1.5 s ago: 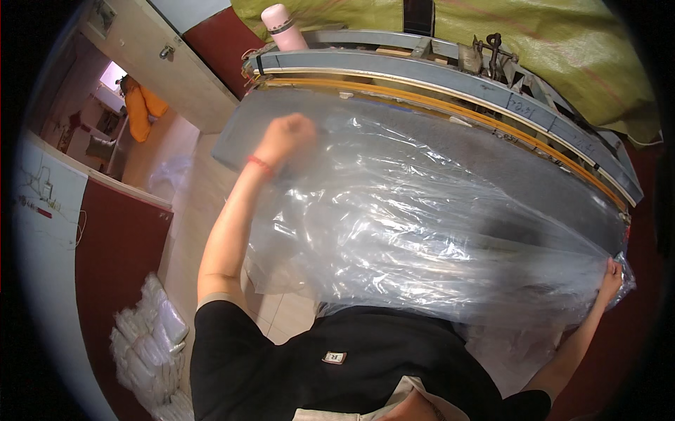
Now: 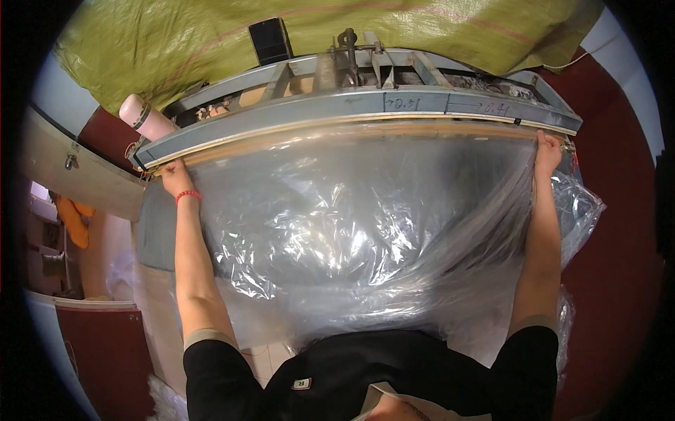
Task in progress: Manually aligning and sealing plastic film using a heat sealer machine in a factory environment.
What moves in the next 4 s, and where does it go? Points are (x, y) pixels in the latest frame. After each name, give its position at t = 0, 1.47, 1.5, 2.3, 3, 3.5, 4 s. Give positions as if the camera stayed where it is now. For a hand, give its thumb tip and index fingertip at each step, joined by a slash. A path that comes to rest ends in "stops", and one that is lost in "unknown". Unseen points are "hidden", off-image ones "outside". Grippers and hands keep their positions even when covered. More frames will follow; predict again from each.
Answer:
large clear plastic film: (369, 226) (384, 273) (384, 278) (316, 318) (307, 336) (303, 340) (321, 334)
left hand: (177, 155)/(180, 165) (258, 302)/(260, 302) (230, 286)/(231, 288) (344, 321)/(326, 232) (359, 285)/(379, 239) (362, 263)/(331, 243) (376, 253)/(364, 251)
right hand: (542, 131)/(542, 135) (586, 161)/(579, 155) (584, 152)/(574, 146) (420, 240)/(424, 160) (369, 298)/(374, 239) (402, 277)/(390, 258) (392, 268)/(406, 237)

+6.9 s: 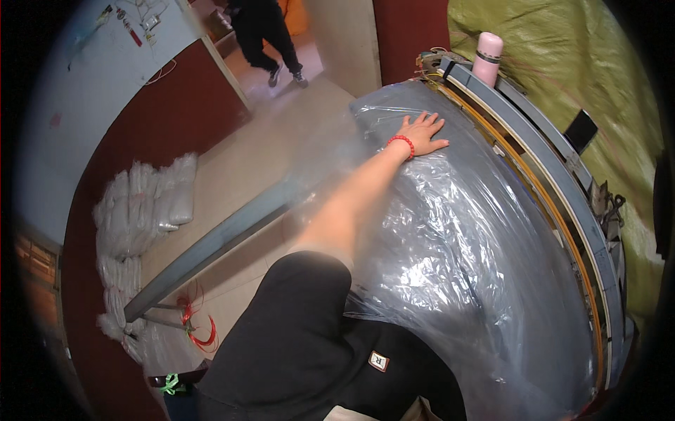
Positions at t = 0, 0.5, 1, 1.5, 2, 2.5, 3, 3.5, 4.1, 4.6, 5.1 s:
large clear plastic film: (448, 247) (509, 336) (518, 348) (494, 323) (480, 291) (474, 286) (474, 282) (467, 276) (439, 235) stops
left hand: (447, 145)/(443, 122) (507, 155)/(502, 147) (528, 419)/(553, 403) (468, 360)/(472, 374) (363, 77)/(367, 76) (459, 193)/(473, 171) (471, 154)/(467, 151) (486, 157)/(482, 153) (453, 159)/(450, 155) stops
right hand: (603, 375)/(606, 377) (577, 408)/(571, 412) (575, 412)/(570, 415) (573, 415)/(569, 418) (573, 415)/(570, 418) (573, 418)/(569, 420) (571, 420)/outside unknown

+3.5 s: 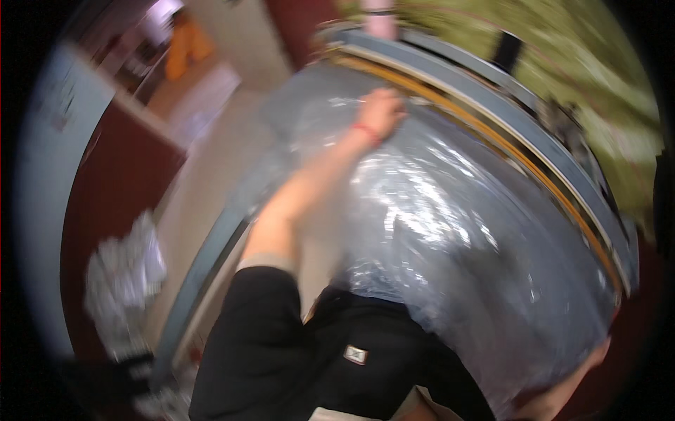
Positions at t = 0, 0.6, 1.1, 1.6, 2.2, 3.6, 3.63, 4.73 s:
large clear plastic film: (443, 237) (404, 203) (405, 203) (404, 206) (486, 257) (521, 258) (520, 258) (459, 254)
left hand: (420, 112)/(415, 109) (383, 126)/(379, 123) (382, 125)/(379, 122) (383, 127)/(379, 123) (353, 70)/(355, 70) (362, 60)/(366, 62) (362, 60)/(365, 62) (392, 131)/(396, 126)
right hand: (611, 360)/(614, 357) (531, 145)/(531, 140) (519, 141)/(518, 137) (489, 140)/(488, 138) (630, 333)/(628, 333) (626, 307)/(625, 308) (626, 306)/(625, 307) (314, 405)/(305, 389)

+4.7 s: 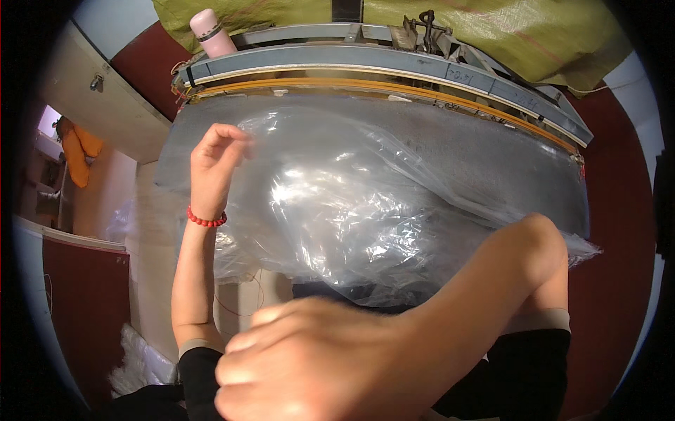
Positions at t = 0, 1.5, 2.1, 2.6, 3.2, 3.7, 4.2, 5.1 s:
large clear plastic film: (369, 210) (347, 234) (352, 189) (429, 211) (459, 207) (492, 207) (394, 209) (386, 209)
left hand: (243, 144)/(244, 138) (148, 157)/(154, 148) (199, 133)/(187, 119) (408, 124)/(408, 127) (534, 279)/(535, 260) (457, 230)/(481, 241) (256, 239)/(259, 223) (280, 163)/(272, 132)

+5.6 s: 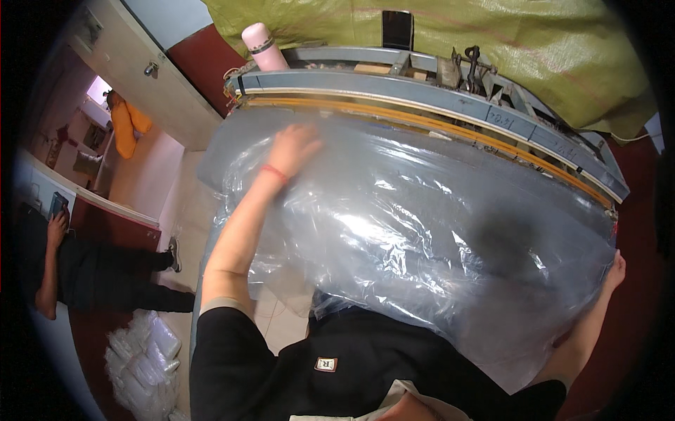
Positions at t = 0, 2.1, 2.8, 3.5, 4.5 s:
large clear plastic film: (411, 237) (407, 222) (373, 254) (373, 263) (409, 233)
left hand: (319, 145)/(317, 128) (291, 122)/(292, 119) (275, 202)/(279, 192) (210, 177)/(212, 169) (227, 131)/(224, 118)
right hand: (620, 253)/(617, 254) (632, 237)/(636, 236) (384, 166)/(391, 167) (619, 294)/(616, 291) (606, 248)/(610, 255)

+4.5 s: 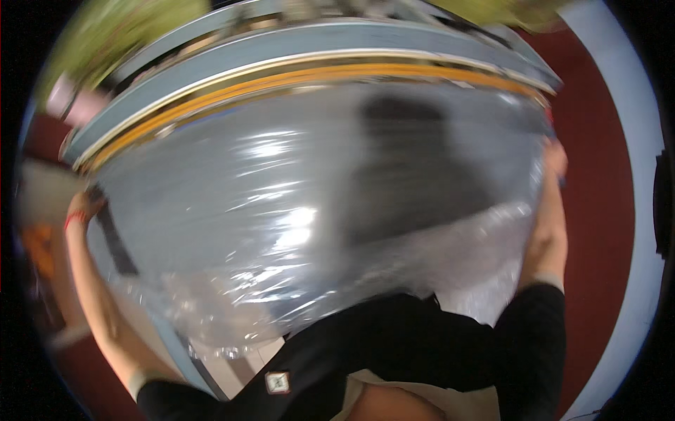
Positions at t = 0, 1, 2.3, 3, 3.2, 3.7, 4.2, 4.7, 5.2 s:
large clear plastic film: (332, 216) (426, 224) (320, 231) (345, 213) (359, 197) (368, 176) (364, 196) (371, 247) (319, 303)
left hand: (104, 194)/(97, 181) (304, 210)/(359, 212) (185, 222)/(166, 196) (122, 161)/(124, 164) (121, 152)/(125, 154) (116, 145)/(119, 150) (115, 164)/(121, 179) (224, 164)/(226, 171) (222, 222)/(198, 232)
right hand: (550, 141)/(556, 147) (547, 143)/(551, 148) (550, 137)/(552, 142) (584, 141)/(579, 137) (550, 113)/(548, 114) (538, 96)/(540, 100) (543, 100)/(542, 103) (576, 108)/(579, 100) (261, 206)/(261, 202)

